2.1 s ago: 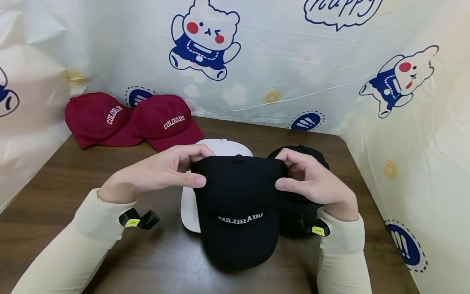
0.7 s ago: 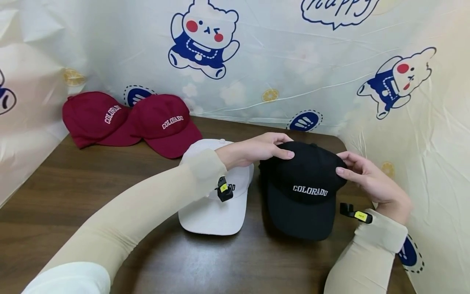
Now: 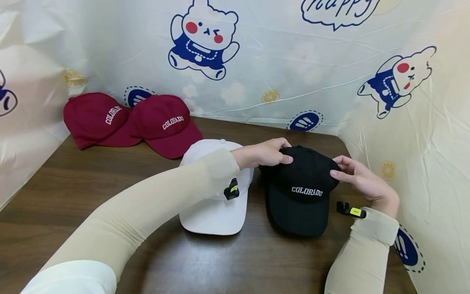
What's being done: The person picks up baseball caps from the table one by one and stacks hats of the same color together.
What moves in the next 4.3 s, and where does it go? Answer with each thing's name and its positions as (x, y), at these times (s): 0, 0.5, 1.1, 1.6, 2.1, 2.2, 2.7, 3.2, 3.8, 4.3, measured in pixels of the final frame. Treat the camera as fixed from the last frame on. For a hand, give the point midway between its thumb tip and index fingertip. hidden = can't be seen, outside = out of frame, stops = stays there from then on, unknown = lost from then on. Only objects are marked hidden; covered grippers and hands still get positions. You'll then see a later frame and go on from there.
left hand: (285, 156) (282, 155) (283, 162) (284, 162) (285, 157) (285, 154) (261, 127) (202, 101) (145, 95) (129, 104)
right hand: (324, 170) (321, 171) (321, 167) (322, 165) (324, 159) (325, 159) (330, 150) (309, 140) (259, 137) (236, 143)

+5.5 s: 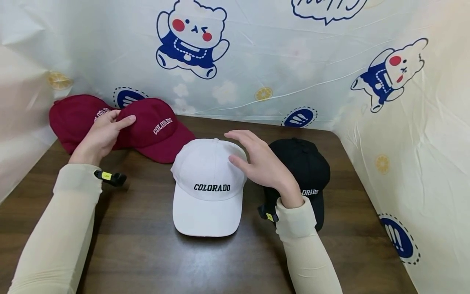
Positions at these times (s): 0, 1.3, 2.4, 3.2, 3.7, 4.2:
burgundy baseball cap: (155, 129) (132, 139) (118, 164) (117, 174) (115, 181) (111, 181)
left hand: (128, 114) (81, 106) (81, 123) (85, 142) (92, 143) (93, 145)
right hand: (220, 146) (194, 146) (144, 141) (136, 148) (136, 151) (133, 153)

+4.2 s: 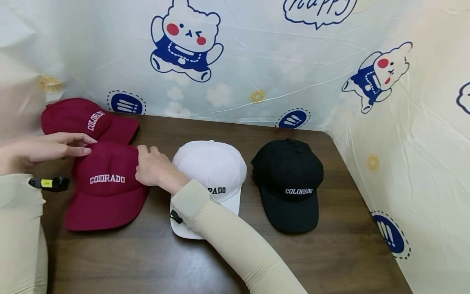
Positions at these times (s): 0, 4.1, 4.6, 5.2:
burgundy baseball cap: (107, 184) (100, 194) stops
burgundy baseball cap: (87, 120) (82, 96) (99, 130) (120, 172)
left hand: (87, 149) (36, 80) unknown
right hand: (129, 156) (158, 136) (161, 132) (152, 138)

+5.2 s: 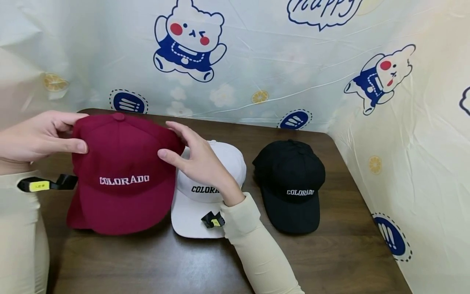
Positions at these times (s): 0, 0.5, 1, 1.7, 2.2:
burgundy baseball cap: (125, 171) (117, 177) (102, 169) (101, 177) (103, 183)
left hand: (89, 139) (81, 145) (70, 129) (82, 144) (86, 149)
right hand: (155, 137) (140, 150) (124, 136) (124, 147) (125, 152)

